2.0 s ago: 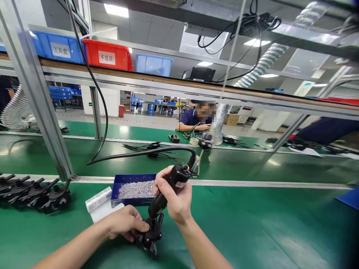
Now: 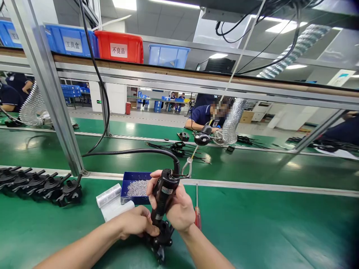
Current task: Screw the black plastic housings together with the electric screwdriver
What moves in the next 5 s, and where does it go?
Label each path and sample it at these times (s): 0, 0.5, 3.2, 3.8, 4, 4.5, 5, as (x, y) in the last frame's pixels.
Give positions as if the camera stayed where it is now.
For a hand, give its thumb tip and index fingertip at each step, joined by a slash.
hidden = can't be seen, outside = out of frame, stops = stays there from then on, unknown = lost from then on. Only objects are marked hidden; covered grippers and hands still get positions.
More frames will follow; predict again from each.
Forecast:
black electric screwdriver: (163, 196) (165, 196) (160, 196) (179, 195) (179, 195) (179, 196) (176, 196)
black plastic housing: (160, 239) (159, 239) (169, 236) (170, 231) (169, 231) (170, 233) (168, 231)
left hand: (181, 233)/(172, 225) (181, 234)/(172, 226) (169, 204)/(169, 204) (182, 219)/(177, 219) (183, 221)/(178, 222) (190, 227)/(180, 230) (189, 229)/(178, 222)
right hand: (198, 184)/(174, 176) (186, 186)/(176, 175) (168, 185)/(172, 180) (189, 175)/(193, 176) (188, 175)/(192, 176) (187, 175)/(191, 176) (187, 178)/(190, 179)

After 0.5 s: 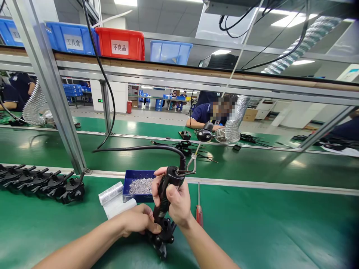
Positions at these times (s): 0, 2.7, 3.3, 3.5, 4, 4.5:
black electric screwdriver: (167, 194) (162, 194) (181, 193) (181, 193) (181, 194) (178, 194)
black plastic housing: (162, 236) (171, 233) (172, 228) (171, 228) (172, 230) (170, 228)
left hand: (183, 231)/(174, 223) (170, 202)/(170, 202) (183, 217)/(179, 217) (185, 219)/(179, 219) (192, 225)/(182, 227) (191, 226)/(180, 220)
right hand: (188, 184)/(177, 174) (170, 183)/(174, 178) (191, 173)/(195, 174) (190, 173)/(194, 174) (189, 173)/(193, 175) (189, 176)/(192, 177)

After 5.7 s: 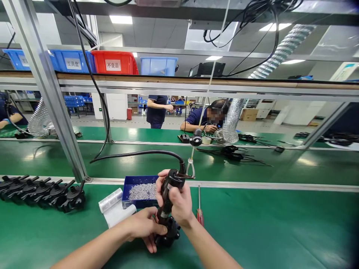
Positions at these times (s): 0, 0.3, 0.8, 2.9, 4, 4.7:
black electric screwdriver: (170, 196) (169, 195) (166, 194) (175, 196) (177, 197) (168, 202)
black plastic housing: (168, 232) (168, 232) (166, 231) (167, 233) (169, 240) (172, 243)
left hand: (191, 233)/(184, 219) (191, 231)/(181, 225) (193, 229)/(181, 231) (177, 207)/(178, 209) (177, 225)/(177, 223) (188, 238)/(178, 229)
right hand: (193, 186)/(181, 175) (179, 179)/(180, 175) (195, 182)/(177, 173) (187, 182)/(187, 179) (187, 182)/(188, 180) (177, 186)/(179, 184)

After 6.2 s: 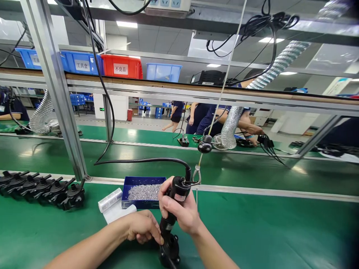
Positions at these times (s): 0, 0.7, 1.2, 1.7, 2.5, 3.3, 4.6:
black electric screwdriver: (174, 204) (171, 203) (173, 199) (172, 193) (172, 196) (172, 196) (168, 191)
black plastic housing: (169, 250) (160, 234) (160, 234) (160, 234) (161, 237) (162, 238) (167, 232)
left hand: (186, 246)/(178, 234) (171, 193)/(171, 193) (168, 194)/(168, 192) (171, 184)/(170, 185) (181, 220)/(173, 219) (188, 226)/(175, 219) (185, 225)/(177, 213)
right hand: (184, 194)/(184, 189) (179, 191)/(181, 188) (181, 187)/(183, 184) (186, 178)/(188, 178) (183, 180)/(186, 179) (184, 180)/(186, 179) (195, 177)/(183, 174)

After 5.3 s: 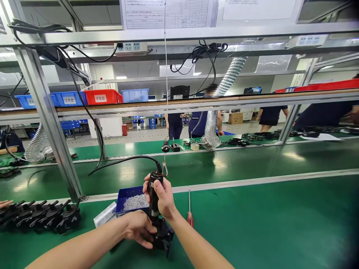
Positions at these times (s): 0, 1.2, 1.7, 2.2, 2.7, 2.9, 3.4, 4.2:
black electric screwdriver: (155, 196) (155, 199) (157, 201) (158, 205) (160, 201) (172, 194) stops
black plastic housing: hidden (162, 245) (148, 232) (148, 227) (146, 225) (146, 224) (152, 217) (152, 221)
right hand: (177, 179)/(168, 180) (162, 183)/(167, 183) (167, 189)/(171, 188) (163, 196)/(167, 195) (168, 190)/(171, 187) (179, 182)/(182, 180) (174, 186)/(177, 184) (175, 192)/(178, 189)

